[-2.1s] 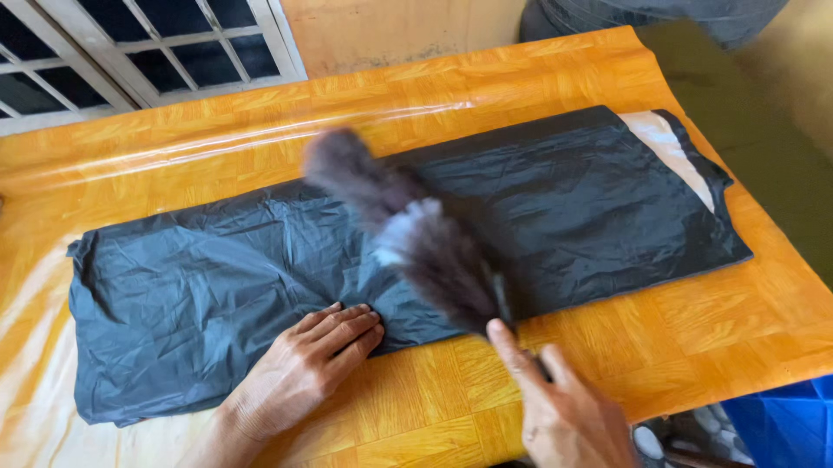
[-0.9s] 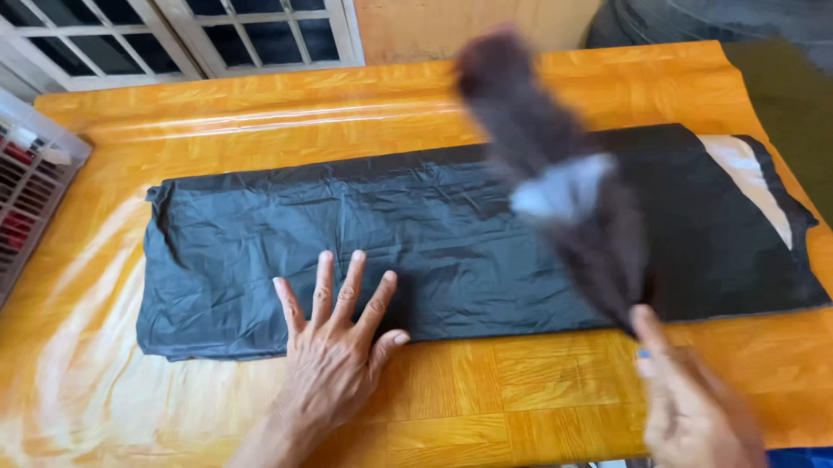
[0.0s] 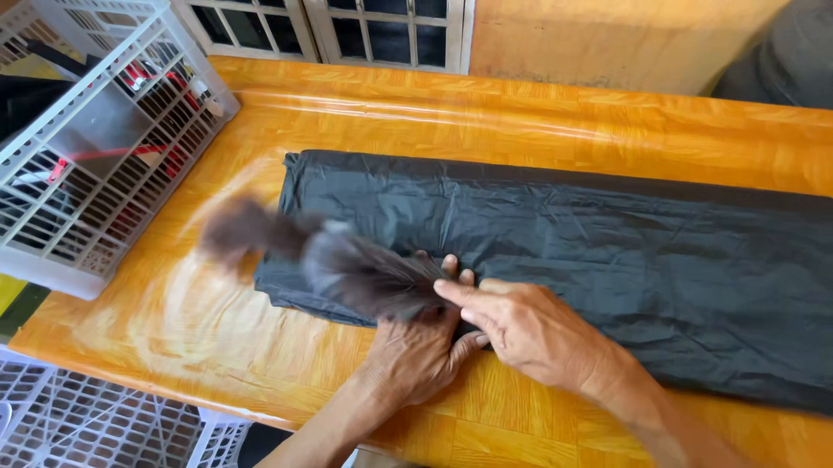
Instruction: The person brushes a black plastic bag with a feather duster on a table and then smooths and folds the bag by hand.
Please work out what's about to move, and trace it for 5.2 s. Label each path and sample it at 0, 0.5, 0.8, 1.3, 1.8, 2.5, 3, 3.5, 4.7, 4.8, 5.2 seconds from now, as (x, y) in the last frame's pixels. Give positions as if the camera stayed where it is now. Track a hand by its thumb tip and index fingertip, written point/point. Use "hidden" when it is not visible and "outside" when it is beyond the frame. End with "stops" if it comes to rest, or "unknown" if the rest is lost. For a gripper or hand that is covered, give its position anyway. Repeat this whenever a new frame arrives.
feather duster with blue handle: (358, 270) (411, 247) (429, 243) outside outside outside stops
black plastic bag with silver lining: (586, 260) (586, 260) (586, 260) (586, 260) (586, 260) (578, 254) (596, 224) (588, 332) (553, 253) (564, 255) (564, 255)
left hand: (483, 341)/(465, 275) (503, 429)/(462, 336) (455, 386)/(434, 327) (458, 317)/(440, 265) (437, 324)/(471, 297) (479, 338)/(474, 283) (400, 234)/(424, 230) (408, 202)/(377, 216) (442, 167)/(452, 141) (488, 182)/(496, 142) (561, 337)/(570, 269)
right hand: (466, 315)/(437, 286) (522, 340)/(497, 299) (542, 350)/(520, 310) outside outside (677, 301)/(658, 311) outside/(814, 266) outside (611, 237)/(626, 207) (613, 236)/(627, 206) (723, 251)/(766, 209)

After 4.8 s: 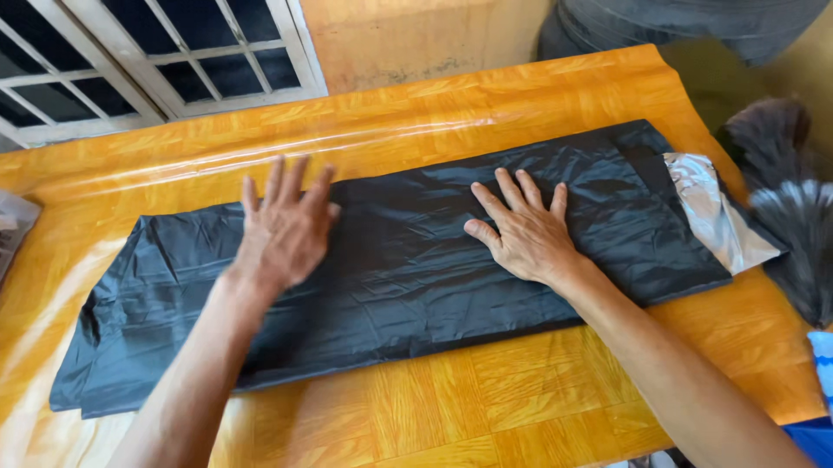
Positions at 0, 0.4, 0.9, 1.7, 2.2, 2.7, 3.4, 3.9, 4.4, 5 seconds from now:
feather duster with blue handle: (797, 221) (797, 221) (830, 234) (704, 198) (801, 224) (371, 246) (171, 313) (293, 288) (797, 159) outside
left hand: (336, 209)/(332, 167) (449, 336)/(439, 268) (427, 315)/(413, 260) (427, 316)/(408, 259) (429, 317)/(407, 259) (420, 308)/(383, 243) (241, 352)/(240, 340) (369, 307)/(355, 274) (460, 332)/(450, 270) (459, 333)/(447, 267)
right hand: (468, 222)/(475, 187) (553, 206)/(574, 158) outside (714, 374)/(712, 284) (784, 370)/(802, 301) (481, 335)/(465, 280) (467, 266)/(463, 226) (400, 411)/(393, 311) (812, 245)/(817, 219) (728, 263)/(718, 258)

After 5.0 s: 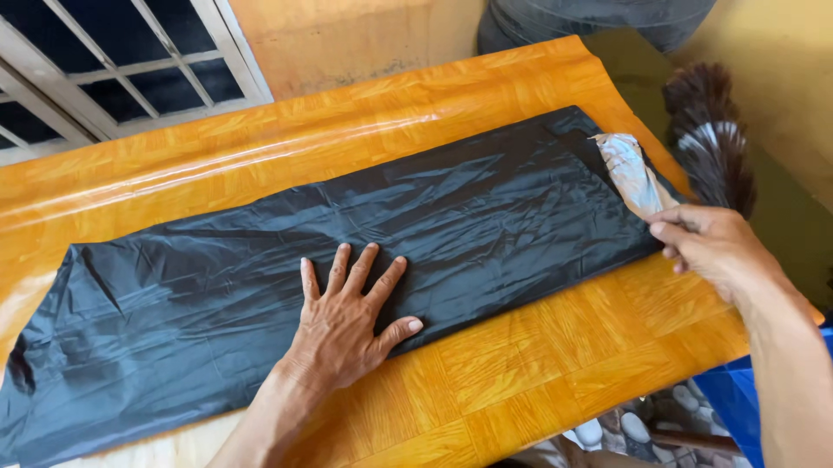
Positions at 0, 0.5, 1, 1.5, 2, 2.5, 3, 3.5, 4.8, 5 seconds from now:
black plastic bag with silver lining: (358, 260) (359, 260) (369, 260) (370, 258) (381, 245) (387, 244) (380, 243) (377, 243) (409, 213) (415, 212)
left hand: (418, 322)/(402, 260) (420, 322)/(403, 259) (419, 322)/(405, 259) (419, 323)/(406, 259) (416, 325)/(406, 258) (416, 326)/(405, 258) (416, 327)/(406, 258) (415, 326)/(405, 258) (605, 151)/(604, 136) (612, 136)/(618, 126)
right hand: (657, 228)/(648, 225) (651, 249)/(652, 228) (649, 130)/(659, 157) (619, 142)/(622, 138) (628, 138)/(624, 117) (627, 125)/(628, 122) (605, 141)/(619, 121) (621, 131)/(628, 122) (616, 144)/(614, 127) (612, 143)/(617, 125)

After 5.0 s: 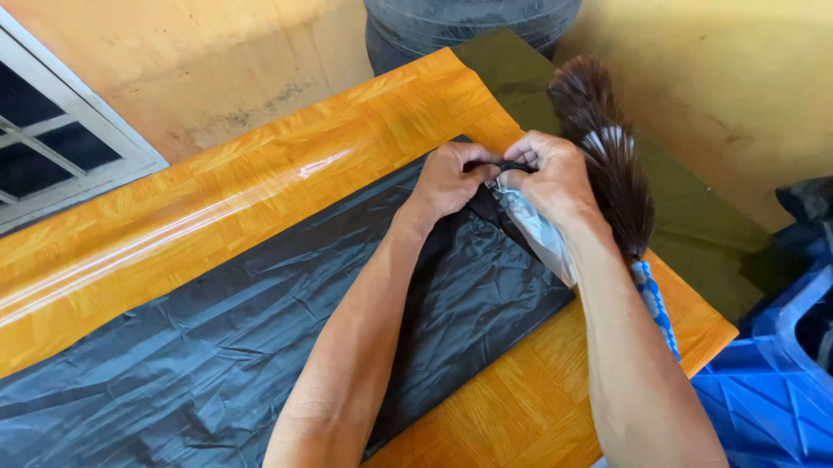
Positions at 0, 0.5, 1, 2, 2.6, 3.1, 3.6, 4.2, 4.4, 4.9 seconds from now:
black plastic bag with silver lining: (267, 341) (271, 333) (266, 333) (271, 337) (282, 336) (280, 339) (279, 343) (233, 389) (236, 383) (275, 376)
left hand: (501, 169)/(506, 157) (488, 160)/(508, 142) (486, 167)/(506, 146) (445, 133)/(439, 109) (471, 163)/(478, 143) (483, 160)/(474, 134) (472, 164)/(471, 135) (420, 103)/(409, 109) (420, 260)/(405, 235) (240, 394)/(204, 337)
right hand: (504, 176)/(504, 155) (559, 216)/(564, 201) (580, 246)/(576, 219) (479, 197)/(480, 185) (476, 230)/(474, 194) (484, 211)/(493, 195) (483, 199)/(489, 189) (431, 238)/(436, 222) (431, 242)/(435, 189) (428, 239)/(434, 189)

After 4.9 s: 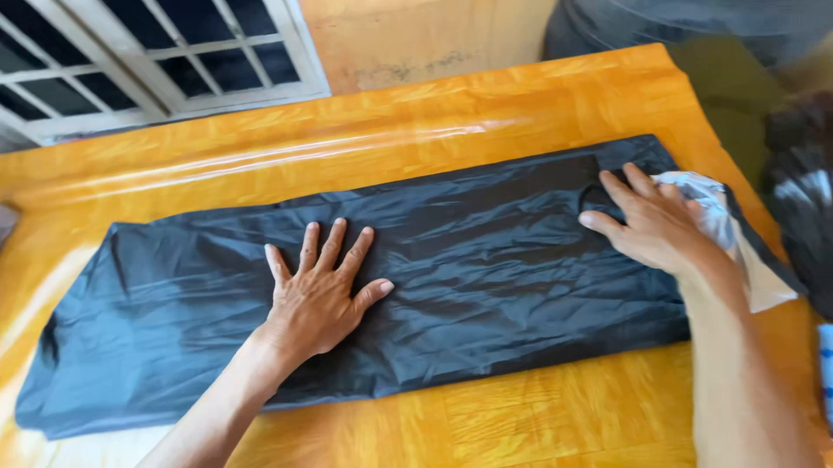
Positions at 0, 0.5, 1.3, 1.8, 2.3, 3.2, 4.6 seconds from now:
black plastic bag with silver lining: (404, 286) (404, 286) (416, 282) (422, 288) (424, 293) (425, 288) (428, 285)
left hand: (387, 283)/(368, 229) (355, 290)/(328, 237) (209, 217)/(203, 233) (213, 219)/(198, 232) (214, 232)/(221, 232) (246, 223)/(255, 219) (250, 216)/(255, 216)
right hand: (585, 216)/(602, 173) (365, 252)/(355, 215) (348, 187)/(393, 194) (357, 188)/(402, 201) (410, 193)/(411, 197) (405, 195)/(404, 193) (277, 234)/(287, 194)

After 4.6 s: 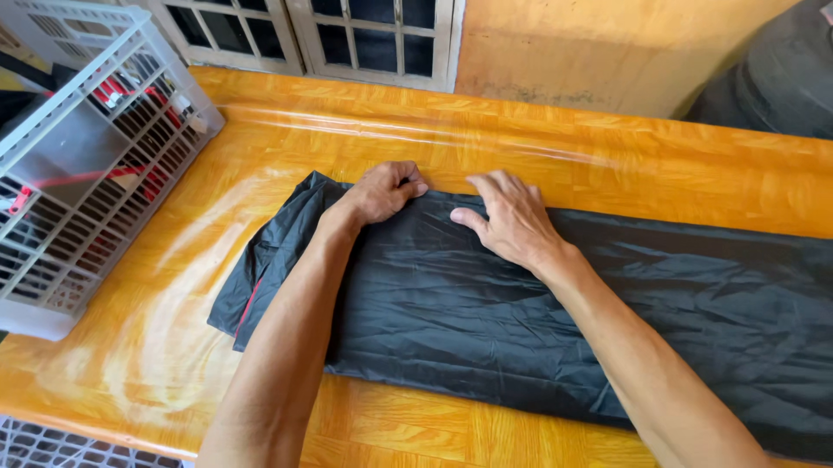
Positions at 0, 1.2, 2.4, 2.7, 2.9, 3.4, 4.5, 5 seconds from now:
black plastic bag with silver lining: (553, 306) (515, 304) (508, 301) (506, 312) (504, 312) (506, 304) (511, 307) (517, 310)
left hand: (425, 189)/(424, 191) (435, 205)/(423, 199) (355, 184)/(343, 183) (310, 178)/(296, 167) (318, 176)/(297, 169) (318, 178)/(298, 173) (336, 180)/(310, 178) (331, 189)/(312, 177)
right hand: (454, 214)/(469, 181) (569, 215)/(577, 184) (416, 234)/(433, 197) (416, 233)/(434, 198) (416, 233)/(434, 198) (413, 233)/(432, 199) (414, 232)/(446, 191) (454, 228)/(463, 200)

